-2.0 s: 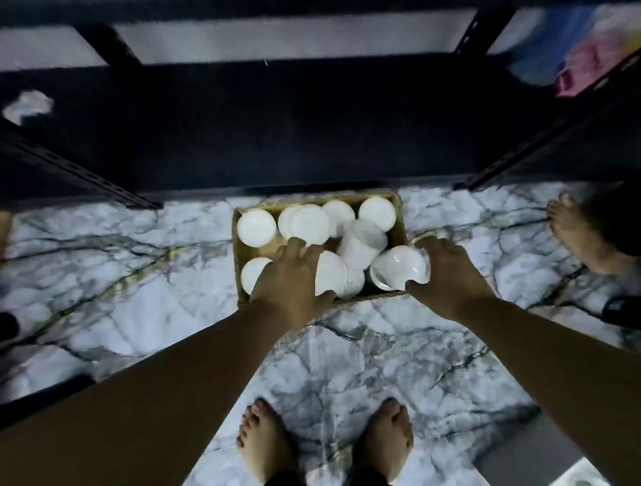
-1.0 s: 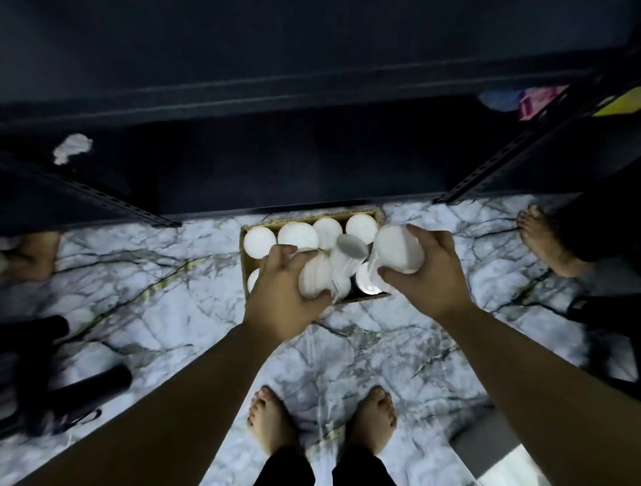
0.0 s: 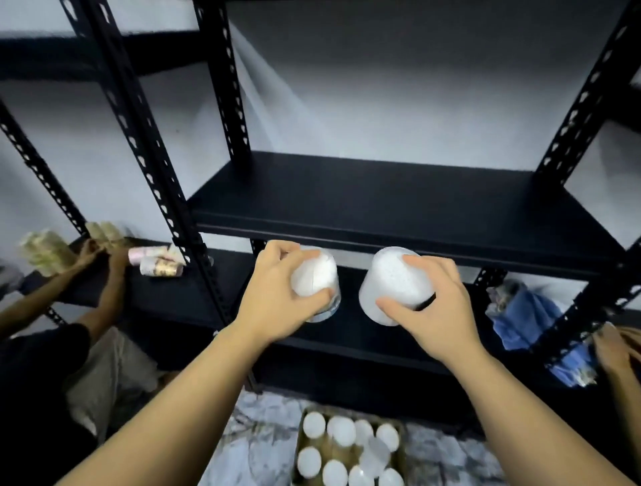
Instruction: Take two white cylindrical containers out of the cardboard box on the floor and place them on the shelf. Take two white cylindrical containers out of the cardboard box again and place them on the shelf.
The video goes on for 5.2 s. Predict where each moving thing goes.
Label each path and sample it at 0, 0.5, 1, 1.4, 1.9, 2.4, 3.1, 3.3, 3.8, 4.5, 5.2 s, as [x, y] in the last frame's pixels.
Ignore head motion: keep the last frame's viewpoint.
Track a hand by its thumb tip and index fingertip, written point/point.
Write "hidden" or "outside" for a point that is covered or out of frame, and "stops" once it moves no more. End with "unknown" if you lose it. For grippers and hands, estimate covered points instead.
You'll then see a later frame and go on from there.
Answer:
white cylindrical container: [316, 284] [272, 190] [266, 188] [267, 178] [264, 147] [262, 140] stops
white cylindrical container: [395, 286] [328, 195] [309, 194] [303, 184] [292, 152] [289, 144] stops
left hand: [331, 292]/[321, 255] [278, 187]/[272, 164] [266, 189]/[265, 166] [264, 181]/[264, 165] [265, 148]/[265, 139] [263, 142]/[266, 130] [292, 190]/[291, 173] [306, 229]/[306, 212] [345, 377]/[344, 362] [329, 484]/[328, 481] [343, 462]/[342, 437]
right hand: [383, 304]/[401, 261] [309, 197]/[326, 165] [294, 200]/[305, 171] [293, 189]/[300, 172] [285, 155]/[289, 139] [282, 146]/[286, 130] [310, 189]/[311, 181] [336, 231]/[337, 224] [406, 382]/[405, 372] [380, 484]/[384, 476] [372, 461]/[379, 448]

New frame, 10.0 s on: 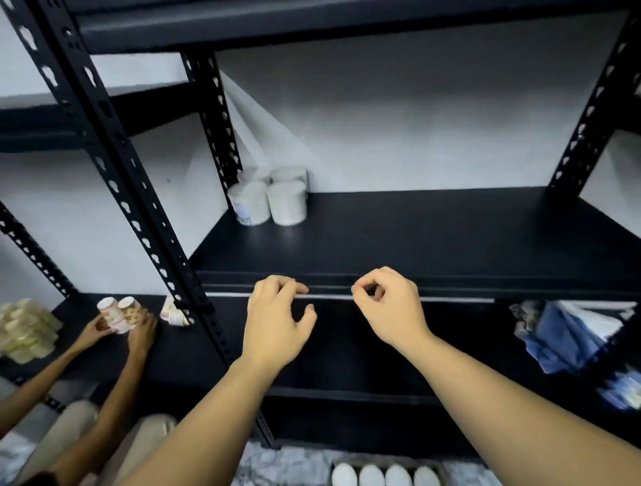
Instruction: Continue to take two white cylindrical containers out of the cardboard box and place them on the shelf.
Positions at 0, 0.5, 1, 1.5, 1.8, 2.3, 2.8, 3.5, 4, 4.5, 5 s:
white cylindrical container: outside outside outside outside outside outside outside outside [319, 326] [250, 244] [234, 221]
white cylindrical container: outside outside outside outside outside outside outside outside [425, 318] [317, 243] [284, 226]
left hand: [311, 308]/[306, 293] outside/[371, 479] outside outside outside outside outside outside/[404, 441] [344, 306]/[318, 278] [271, 231]/[255, 221] [246, 224]/[242, 210]
right hand: [356, 291]/[356, 297] [461, 484]/outside outside outside outside outside outside outside/[486, 462] [406, 325]/[413, 291] [304, 247]/[317, 231] [278, 245]/[281, 221]

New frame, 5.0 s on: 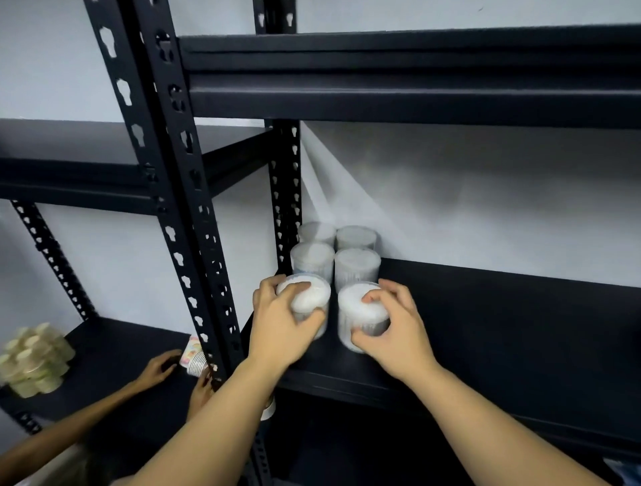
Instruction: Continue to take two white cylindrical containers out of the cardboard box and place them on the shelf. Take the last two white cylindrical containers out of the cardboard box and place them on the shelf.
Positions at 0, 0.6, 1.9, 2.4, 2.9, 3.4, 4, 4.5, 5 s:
white cylindrical container: [306, 304] [303, 295] [295, 291] stops
white cylindrical container: [363, 315] [356, 302] [363, 312] stops
white cylindrical container: outside outside outside outside outside outside outside outside [470, 369]
white cylindrical container: outside outside outside outside outside outside outside outside [553, 378]
left hand: [320, 310]/[311, 284] [320, 309]/[275, 271] outside outside outside outside outside outside [484, 378]/[465, 343]
right hand: [353, 337]/[361, 308] [341, 324]/[380, 279] outside outside outside outside outside outside [520, 373]/[535, 351]

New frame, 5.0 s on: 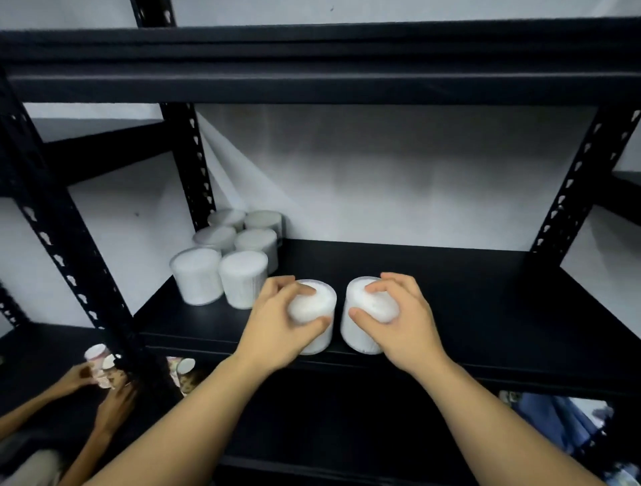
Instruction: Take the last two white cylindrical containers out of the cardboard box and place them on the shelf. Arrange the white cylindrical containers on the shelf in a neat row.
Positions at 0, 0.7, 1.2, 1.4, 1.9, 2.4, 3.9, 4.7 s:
white cylindrical container: [311, 316] [316, 293] [305, 248] [305, 240] [307, 236] [302, 230] stops
white cylindrical container: [369, 314] [360, 296] [340, 249] [338, 242] [338, 238] [340, 232] stops
left hand: [327, 323]/[316, 296] [317, 301]/[320, 282] [305, 246]/[310, 232] [304, 237]/[310, 225] [310, 235]/[309, 219] [338, 300]/[333, 286] outside outside
right hand: [351, 314]/[365, 296] [358, 306]/[361, 288] [339, 252]/[338, 235] [335, 243]/[335, 229] [335, 242]/[337, 219] [358, 286]/[363, 279] outside outside

